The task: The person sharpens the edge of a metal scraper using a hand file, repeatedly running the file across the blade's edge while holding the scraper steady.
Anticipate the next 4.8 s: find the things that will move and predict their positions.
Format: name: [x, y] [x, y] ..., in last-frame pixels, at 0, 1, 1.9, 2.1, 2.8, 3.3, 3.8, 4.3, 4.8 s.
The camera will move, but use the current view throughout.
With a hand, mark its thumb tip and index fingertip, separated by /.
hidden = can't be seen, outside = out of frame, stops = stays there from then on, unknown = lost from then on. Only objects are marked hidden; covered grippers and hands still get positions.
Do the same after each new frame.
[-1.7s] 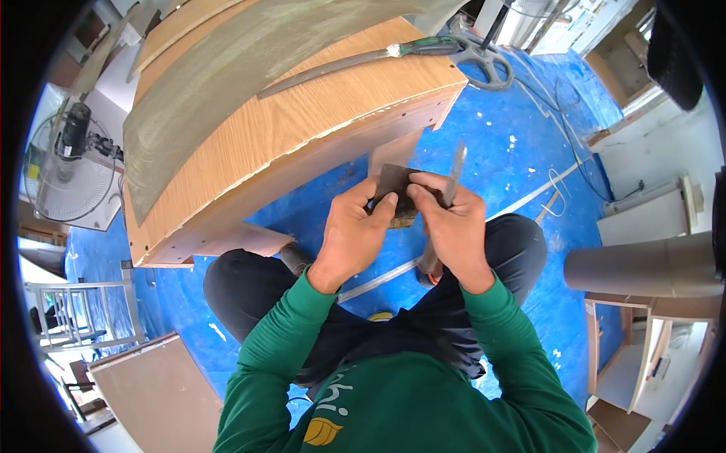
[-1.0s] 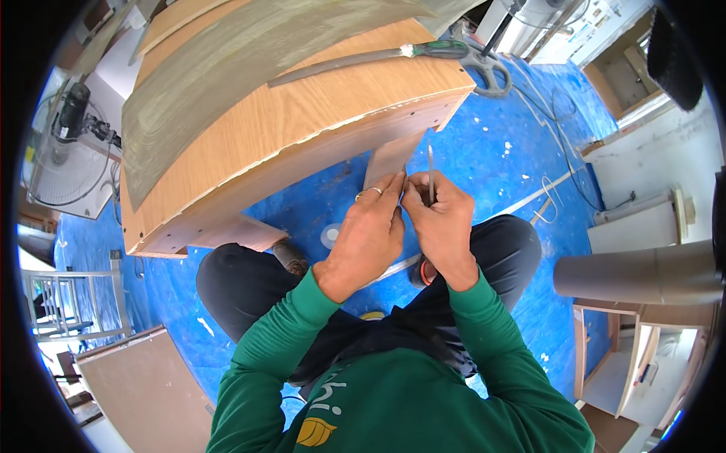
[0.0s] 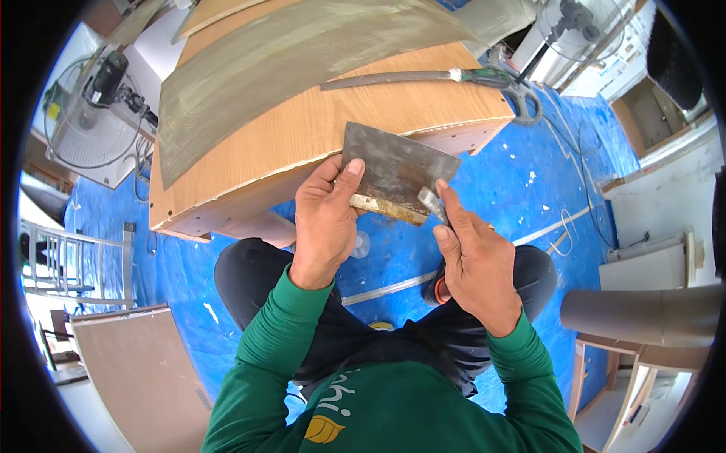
metal scraper with yellowish grip: [397, 172] [355, 155] [352, 154] [354, 155] [416, 196] [425, 194] [403, 197] [369, 181] [346, 169]
wooden-handled knife: [438, 211] [404, 183] [380, 172] [417, 210] [467, 245] [470, 242] [454, 243] [457, 237] [401, 199]
left hand: [356, 162]/[371, 154] [335, 163]/[352, 158] [334, 161]/[350, 157] [337, 163]/[353, 160] [392, 224]/[408, 206] [416, 221]/[348, 149] [406, 207]/[341, 150] [364, 180]/[378, 172] [339, 187]/[350, 182]
right hand: [438, 230]/[445, 182] [427, 216]/[403, 174] [412, 208]/[380, 163] [414, 227]/[395, 181] [491, 201]/[448, 218] [456, 209]/[448, 220] [434, 223]/[427, 229] [434, 212]/[428, 210] [382, 210]/[386, 193]

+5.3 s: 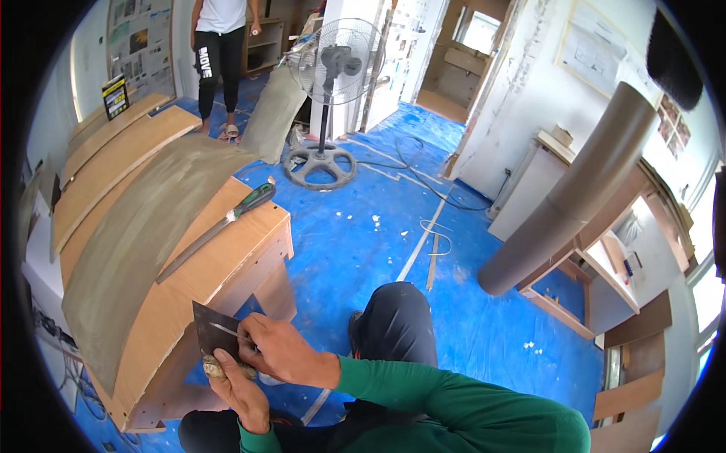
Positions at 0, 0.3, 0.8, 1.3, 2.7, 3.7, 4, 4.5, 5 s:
metal scraper with yellowish grip: [220, 340] [223, 324] [224, 329] [235, 326] [264, 351] [248, 354] [265, 341] [289, 357] [290, 362]
wooden-handled knife: [233, 333] [302, 331] [283, 340] [295, 353] [171, 303] [177, 296] stops
left hand: [214, 351]/[228, 342] [205, 341]/[216, 321] [214, 345]/[215, 322] [232, 338]/[238, 329] [241, 332]/[251, 327] [221, 337]/[234, 336] [258, 342]/[260, 328] [244, 339]/[269, 346] [257, 346]/[269, 346]
right hand: [245, 349]/[244, 335] [256, 336]/[271, 315] [241, 333]/[251, 314] [255, 323]/[259, 319] [167, 337]/[141, 316] [214, 296]/[194, 273] [275, 366]/[266, 339] [306, 350]/[290, 340] [297, 354]/[283, 347]

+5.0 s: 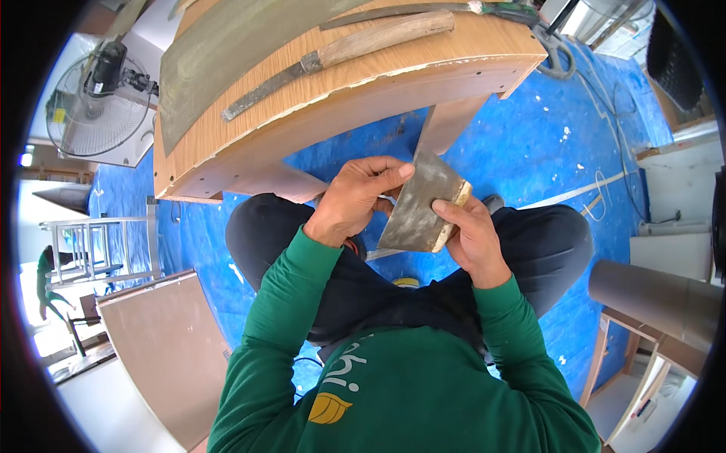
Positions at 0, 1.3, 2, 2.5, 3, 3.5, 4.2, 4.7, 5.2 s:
metal scraper with yellowish grip: [425, 206] [435, 168] [449, 147] [464, 178] [441, 175] [444, 174] [427, 169] [456, 183] [422, 224]
left hand: [405, 165]/[414, 173] [373, 165]/[377, 163] [401, 187]/[400, 178] [425, 186]/[424, 176] [406, 171]/[409, 179] [396, 150]/[403, 153] [388, 176]/[393, 171] [393, 169]/[396, 165] [421, 182]/[419, 188]
right hand: [441, 204]/[428, 184] [443, 164]/[443, 160] [455, 138]/[456, 129] [473, 178]/[467, 155] [462, 197]/[492, 163] [456, 168]/[455, 165] [434, 160]/[433, 158] [470, 181]/[465, 162] [439, 221]/[423, 198]

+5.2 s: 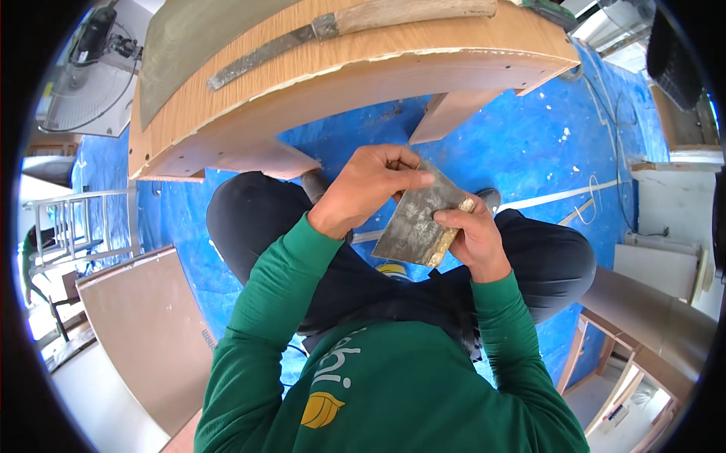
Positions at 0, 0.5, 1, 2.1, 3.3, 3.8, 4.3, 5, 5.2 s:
metal scraper with yellowish grip: [423, 217] [426, 216] [423, 217] [448, 160] [496, 82] [497, 81] [501, 83] stops
hand file with green and black handle: [544, 9] [544, 9] [544, 9] [544, 9] [535, 123] [548, 107] [545, 121] [566, 101] [526, 131]
left hand: [427, 173]/[423, 179] [415, 141]/[425, 169] [416, 150]/[423, 167] [442, 166]/[448, 148] [503, 75]/[501, 68] [500, 77]/[495, 62] [507, 77]/[501, 62] [502, 77]/[500, 66] [509, 81]/[504, 66]
right hand: [441, 215]/[426, 188] [443, 212]/[427, 180] [439, 215]/[424, 187] [484, 167]/[460, 160] [529, 187]/[553, 152] [536, 150]/[561, 117] [534, 171]/[557, 138] [552, 135]/[575, 105] [525, 174]/[544, 139]

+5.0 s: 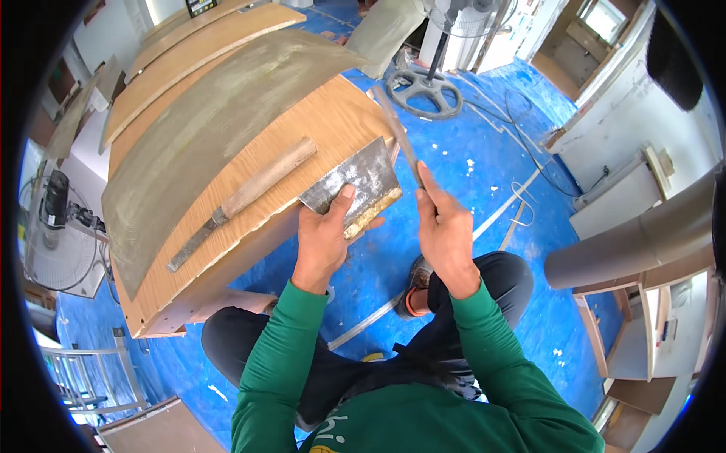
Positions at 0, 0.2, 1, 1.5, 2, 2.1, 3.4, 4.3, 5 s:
metal scraper with yellowish grip: [356, 188] [361, 187] [369, 225] [369, 196] [379, 179] [375, 178] [416, 224] [371, 189] [374, 178]
hand file with green and black handle: [414, 168] [392, 212] [455, 145] [461, 144] [372, 218] [375, 218] [479, 177] [396, 216] [378, 212]
left hand: [351, 187]/[353, 174] [358, 187]/[357, 171] [361, 223]/[364, 200] [370, 214]/[374, 195] [373, 196]/[376, 187] [370, 197]/[373, 188] [364, 247]/[409, 209] [362, 203]/[363, 185] [354, 197]/[359, 183]
right hand: [419, 199]/[425, 165] [411, 242]/[409, 210] [419, 170]/[418, 186] [446, 168]/[442, 161] [390, 258]/[384, 227] [394, 255]/[389, 223] [447, 207]/[452, 205] [407, 251]/[406, 218] [393, 252]/[389, 220]

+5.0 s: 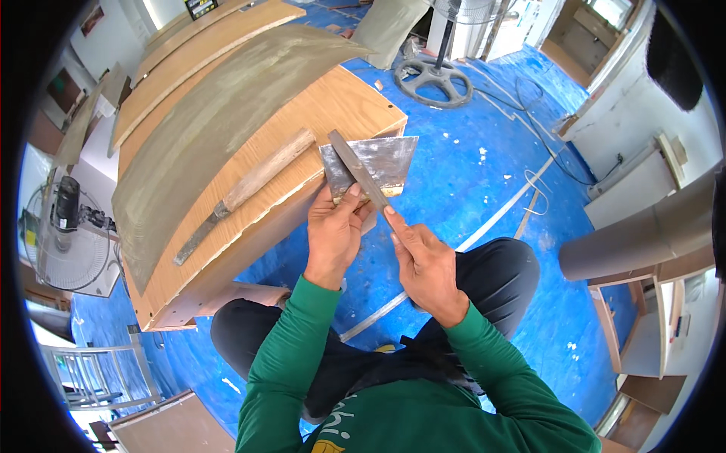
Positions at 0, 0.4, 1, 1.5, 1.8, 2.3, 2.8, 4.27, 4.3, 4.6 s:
metal scraper with yellowish grip: [374, 168] [372, 165] [365, 170] [346, 229] [324, 233] [299, 212] [401, 229] [382, 252] [382, 252] [372, 251]
hand file with green and black handle: [380, 202] [381, 196] [476, 145] [330, 102] [300, 123] [293, 129] stops
left hand: [355, 187]/[360, 173] [357, 184]/[362, 171] [348, 192]/[352, 174] [321, 221]/[322, 196] [302, 227]/[304, 198] [280, 221]/[269, 176] [338, 216]/[342, 197] [356, 243]/[355, 239] [358, 244]/[357, 240] [350, 241]/[345, 240]
right hand: [397, 242]/[390, 209] [397, 234]/[391, 200] [467, 188]/[480, 157] [357, 108]/[345, 90] [325, 122]/[304, 111] [345, 223]/[336, 139] [406, 248]/[393, 227] [396, 232]/[387, 218] [396, 232]/[387, 218] [380, 235]/[375, 226]

